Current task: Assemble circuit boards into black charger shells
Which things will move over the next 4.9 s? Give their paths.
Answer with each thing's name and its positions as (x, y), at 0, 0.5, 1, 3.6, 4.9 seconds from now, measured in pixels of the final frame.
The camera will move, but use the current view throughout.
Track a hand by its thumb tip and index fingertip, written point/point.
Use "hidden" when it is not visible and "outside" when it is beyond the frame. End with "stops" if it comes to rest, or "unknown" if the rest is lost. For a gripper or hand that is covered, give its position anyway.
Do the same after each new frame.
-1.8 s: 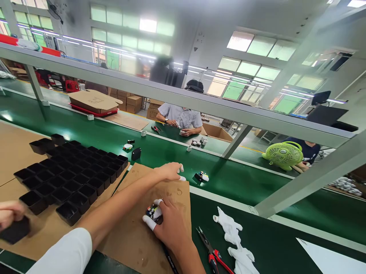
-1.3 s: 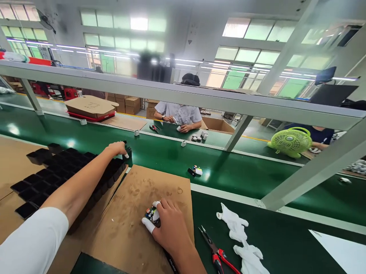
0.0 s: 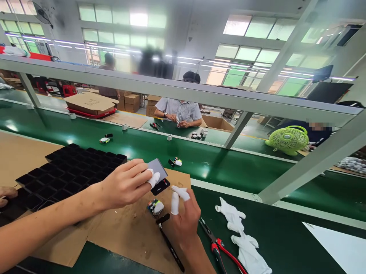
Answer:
black charger with circuit board inside: (157, 175) (155, 186) (148, 191) (130, 181) (139, 194)
black tweezers: (172, 247) (172, 247) (172, 247) (172, 247) (169, 207)
left hand: (149, 178)/(145, 189) (144, 185)/(149, 197) (140, 193)/(143, 195) (137, 182)/(135, 180) (146, 198)/(140, 183)
right hand: (173, 196)/(168, 192) (156, 200)/(156, 201) (159, 197)/(157, 189) (162, 214)/(168, 222) (163, 201)/(156, 202)

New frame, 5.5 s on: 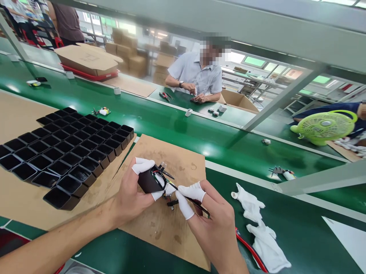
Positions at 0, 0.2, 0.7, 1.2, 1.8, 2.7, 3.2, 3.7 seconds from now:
black charger with circuit board inside: (152, 180) (152, 180) (154, 183) (153, 182) (154, 185) (153, 181) (157, 145) (160, 128)
black tweezers: (189, 197) (188, 197) (187, 197) (190, 203) (188, 204) (189, 201) (191, 176) (190, 175)
left hand: (159, 183)/(155, 166) (159, 182)/(156, 167) (167, 186)/(159, 169) (165, 186)/(158, 169) (163, 190)/(158, 172) (168, 188)/(157, 167) (162, 139)/(160, 143) (157, 114)/(163, 117)
right hand: (184, 193)/(176, 195) (183, 192)/(176, 195) (181, 192)/(175, 194) (182, 193)/(175, 194) (180, 194)/(173, 201) (181, 193)/(174, 197) (194, 172)/(194, 187) (191, 177)/(187, 179)

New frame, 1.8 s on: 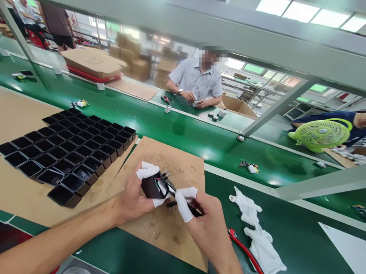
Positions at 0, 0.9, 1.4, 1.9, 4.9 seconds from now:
black charger with circuit board inside: (154, 186) (154, 182) (158, 147) (161, 131) (86, 107)
black tweezers: (188, 204) (188, 202) (191, 178) (190, 178) (179, 180)
left hand: (163, 191)/(160, 173) (168, 188)/(158, 168) (163, 141)/(161, 146) (159, 117)/(164, 120) unknown
right hand: (179, 195)/(173, 201) (181, 193)/(174, 198) (193, 175)/(193, 189) (190, 180)/(186, 181) unknown

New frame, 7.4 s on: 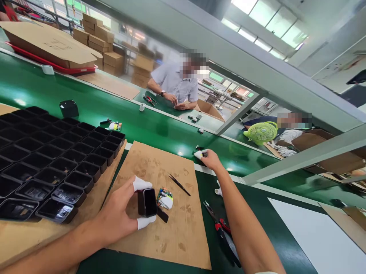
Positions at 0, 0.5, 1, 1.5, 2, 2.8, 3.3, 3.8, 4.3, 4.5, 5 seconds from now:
empty black charger shell: (147, 202) (151, 211) (137, 211) (146, 206) (156, 223) (151, 226) (148, 227) (150, 224) (148, 222) (148, 223) (153, 224)
green circuit board with plug cap: (200, 153) (182, 215) (185, 202) (183, 203) (176, 232) (165, 230) (161, 229) (159, 227) (160, 223) (159, 226) (182, 231)
left hand: (149, 210)/(151, 188) (157, 226)/(159, 198) (135, 218)/(151, 205) (149, 221)/(149, 202) (157, 239)/(165, 203) (154, 242)/(164, 207) (152, 244)/(162, 208) (155, 242)/(161, 204) (157, 235)/(159, 206) (157, 240)/(158, 207) (153, 239)/(159, 206)
right hand: (196, 149)/(198, 147) (189, 239)/(181, 193) (194, 211)/(190, 187) (191, 212)/(185, 187) (183, 273)/(179, 209) (162, 269)/(168, 209) (159, 272)/(164, 210) (155, 253)/(162, 210) (156, 249)/(168, 203) (155, 245)/(159, 216) (184, 257)/(187, 208)

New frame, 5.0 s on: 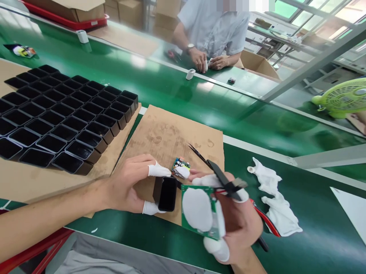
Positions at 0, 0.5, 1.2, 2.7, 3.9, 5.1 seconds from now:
empty black charger shell: (165, 193) (159, 197) (158, 195) (158, 193) (166, 192) (159, 193)
green circuit board with plug cap: (200, 209) (175, 204) (171, 201) hidden (189, 206) (173, 199)
right hand: (200, 242)/(212, 185) (166, 240)/(187, 186) (165, 224)/(187, 188) unknown

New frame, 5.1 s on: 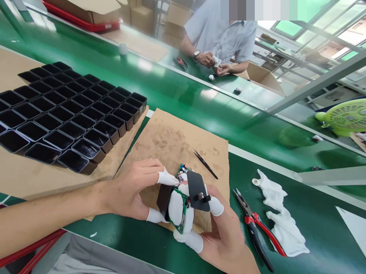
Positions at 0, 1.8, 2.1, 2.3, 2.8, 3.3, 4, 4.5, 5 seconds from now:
empty black charger shell: (165, 201) (169, 195) (168, 193) (176, 197) (171, 202) (168, 201) (167, 200) (166, 200) (169, 200)
green circuit board with plug cap: (180, 209) (181, 201) (206, 200) (226, 200) (191, 213) (184, 210) (182, 208) (179, 206) (190, 210)
left hand: (170, 214)/(179, 188) (174, 214)/(182, 183) (173, 209)/(179, 181) (174, 213)/(184, 181) (172, 218)/(182, 184) stops
right hand: (172, 225)/(183, 193) (170, 214)/(182, 179) unknown

